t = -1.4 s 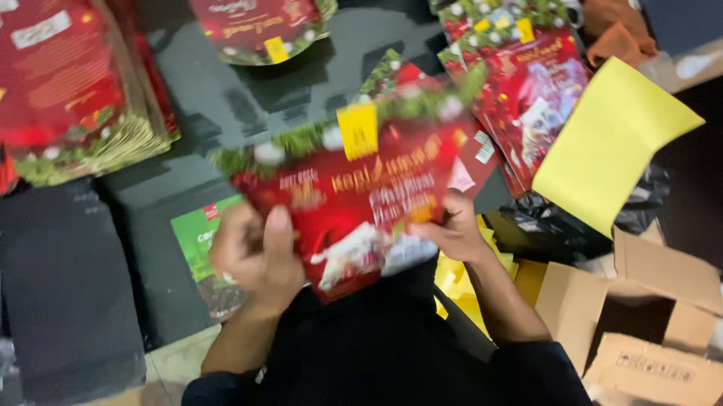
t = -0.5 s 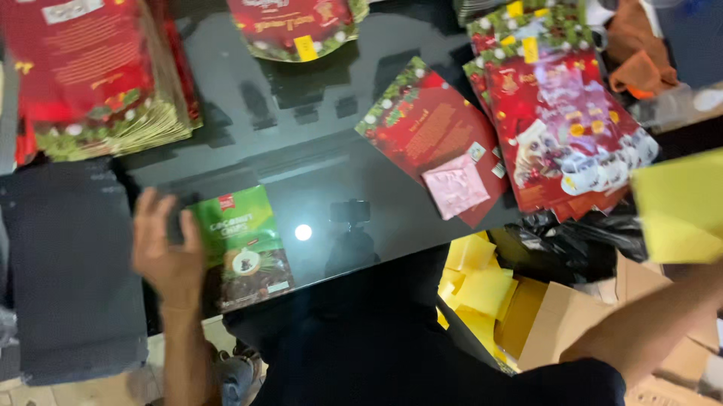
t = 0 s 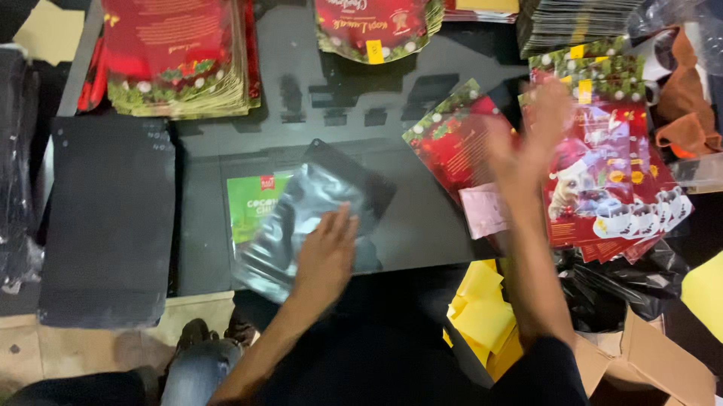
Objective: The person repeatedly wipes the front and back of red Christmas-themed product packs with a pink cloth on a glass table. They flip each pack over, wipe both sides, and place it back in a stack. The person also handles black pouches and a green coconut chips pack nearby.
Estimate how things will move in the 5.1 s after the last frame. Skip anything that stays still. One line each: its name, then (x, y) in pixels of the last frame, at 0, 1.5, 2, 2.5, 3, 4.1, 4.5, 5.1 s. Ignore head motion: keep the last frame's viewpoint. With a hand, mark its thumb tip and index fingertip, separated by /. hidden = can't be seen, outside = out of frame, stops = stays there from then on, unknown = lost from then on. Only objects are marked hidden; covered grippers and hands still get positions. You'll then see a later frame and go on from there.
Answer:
black pouch: (314, 223) (337, 194) (337, 194) (337, 194) (337, 194) hidden hidden hidden
red Christmas front label with civet picture: hidden (369, 301) (368, 300) (366, 299) (441, 285) (352, 226) (351, 218) (351, 215)
yellow backing sheet: hidden hidden hidden (377, 215) (400, 255) hidden hidden hidden
left hand: (344, 238)/(349, 212) (379, 239)/(380, 218) (373, 234)/(371, 245) (372, 233)/(379, 229) (371, 293)/(381, 280) (303, 162)/(302, 178) stops
right hand: (515, 107)/(570, 79) (379, 225)/(389, 222) (382, 227)/(387, 218) (388, 227)/(391, 217) (416, 271)/(401, 270) (393, 166)/(389, 154) stops

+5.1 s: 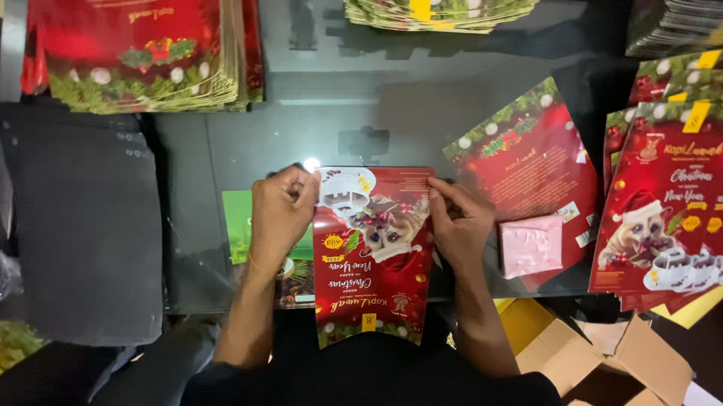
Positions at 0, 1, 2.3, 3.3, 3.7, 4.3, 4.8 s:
red Christmas front label with civet picture: (372, 255) (380, 265) (416, 270) (360, 267) (368, 260) (390, 201) (400, 210)
folded pink cloth: (531, 246) (531, 246) (531, 246) (531, 246) (531, 246) (433, 299) (402, 138)
left hand: (318, 175)/(317, 196) (303, 214)/(318, 212) (354, 313)/(357, 222) (398, 270)/(395, 223) (326, 271)/(300, 227) (409, 317)/(422, 298) (425, 311)/(441, 302)
right hand: (434, 190)/(429, 180) (402, 199)/(409, 179) (513, 256)/(503, 244) (411, 259)/(407, 219) (419, 262)/(458, 221) (444, 304)/(438, 285) (419, 149)/(405, 144)

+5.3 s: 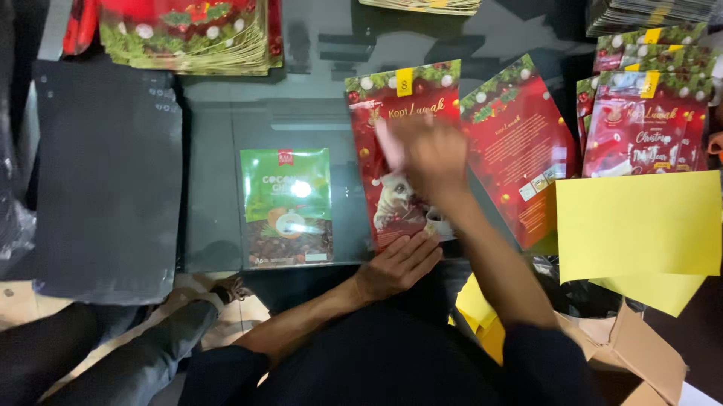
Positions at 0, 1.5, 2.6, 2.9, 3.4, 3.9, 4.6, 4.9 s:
folded pink cloth: (390, 142) (361, 135) (442, 250) (476, 261) (420, 118) (376, 160) (349, 120) (368, 217)
left hand: (429, 263)/(437, 251) (410, 261)/(424, 247) (373, 238)/(375, 139) (418, 288)/(444, 248) (420, 266)/(447, 251) (437, 267)/(441, 256) (426, 264)/(445, 252) (378, 164)/(391, 138)
right hand: (411, 141)/(394, 139) (380, 137)/(360, 132) (447, 236)/(421, 233) (463, 250)/(457, 242) (447, 108)/(422, 108) (384, 158)/(377, 147) (373, 119)/(356, 109) (381, 203)/(365, 199)

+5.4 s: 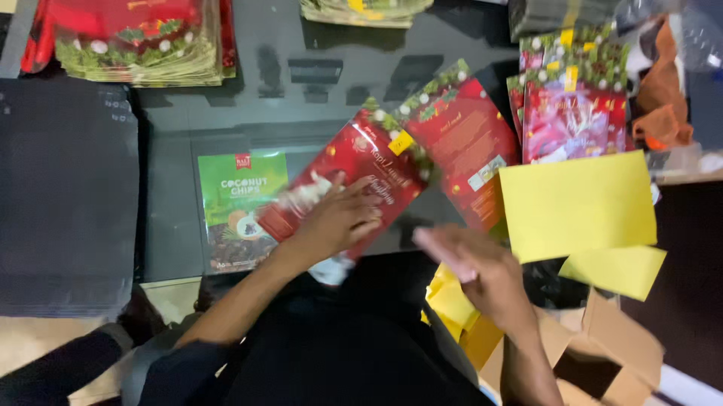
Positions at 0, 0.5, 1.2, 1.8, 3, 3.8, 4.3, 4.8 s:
black pouch: hidden hidden hidden hidden hidden (332, 189) (331, 183) (336, 155)
red Christmas front label with civet picture: (345, 192) (336, 192) (313, 188) (307, 184) (252, 179) hidden hidden hidden
folded pink cloth: (446, 254) (384, 228) (391, 268) (411, 207) (461, 171) (471, 172) stops
red Christmas back label with barcode: hidden hidden hidden hidden hidden (126, 34) (148, 41) (380, 222)
left hand: (381, 235)/(381, 227) (365, 231)/(326, 169) (337, 231)/(308, 155) (388, 201)/(367, 131) (341, 248)/(352, 238) (184, 78)/(190, 70) (183, 101)/(189, 123) (348, 186)/(313, 139)
right hand: (443, 265)/(409, 247) (394, 213)/(370, 199) (387, 259)/(377, 247) (408, 197)/(395, 188) (439, 170)/(454, 137) (363, 223)/(373, 183) (368, 213)/(382, 172) (413, 213)/(420, 203)

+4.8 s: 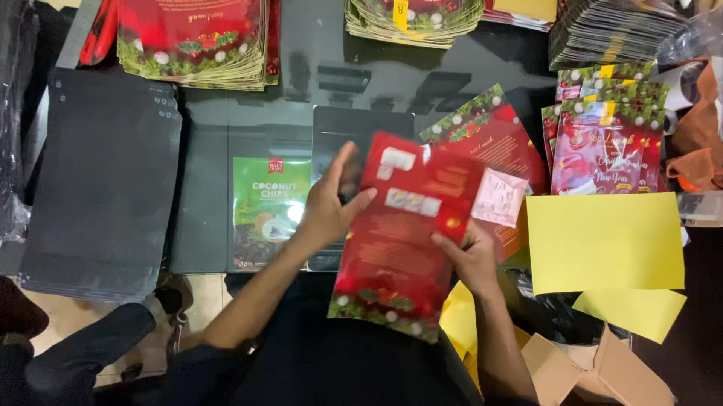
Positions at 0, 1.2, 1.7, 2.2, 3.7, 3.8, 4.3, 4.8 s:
red Christmas back label with barcode: (404, 237) (388, 290) (415, 276) (369, 239) (366, 202) (367, 203) (366, 207) (399, 215)
left hand: (379, 199)/(349, 149) (389, 232)/(394, 222) (361, 223)/(360, 226) (305, 182)/(305, 186) (322, 134)/(322, 149) (323, 134)/(323, 148) (323, 132)/(323, 149) (321, 199)/(333, 179)
right hand: (436, 232)/(444, 222) (407, 229)/(411, 200) (426, 252)/(411, 240) (468, 247)/(444, 172) (419, 149)/(415, 139) (420, 150)/(416, 140) (421, 154)/(416, 143) (382, 165)/(394, 140)

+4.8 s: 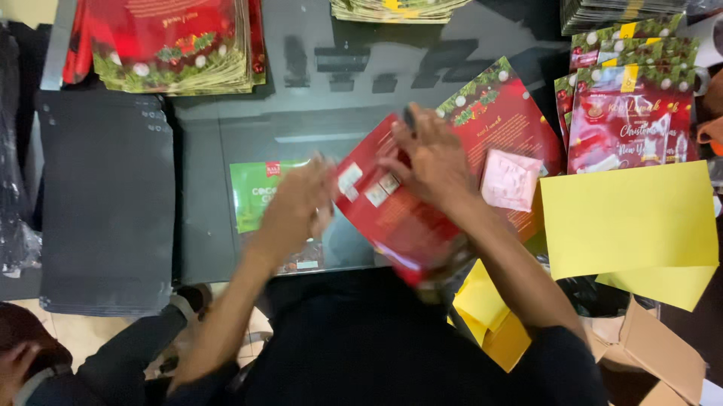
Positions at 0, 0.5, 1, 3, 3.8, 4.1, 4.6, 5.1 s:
folded pink cloth: (511, 180) (511, 180) (511, 180) (511, 180) (511, 180) (524, 149) (421, 251) (431, 118)
red Christmas back label with barcode: (404, 209) (418, 218) (429, 225) (383, 205) (382, 204) (354, 174) (419, 158) (415, 161)
left hand: (322, 198)/(333, 177) (353, 247)/(376, 171) (377, 244)/(366, 164) outside (338, 257)/(340, 174) (334, 268)/(331, 204) (412, 279)/(426, 257) (416, 268)/(430, 252)
right hand: (383, 156)/(395, 128) (376, 143)/(408, 136) (486, 202)/(477, 207) (376, 209)/(394, 165) (432, 202)/(470, 158) (534, 191)/(518, 120) (433, 245)/(426, 234) (445, 134)/(431, 126)

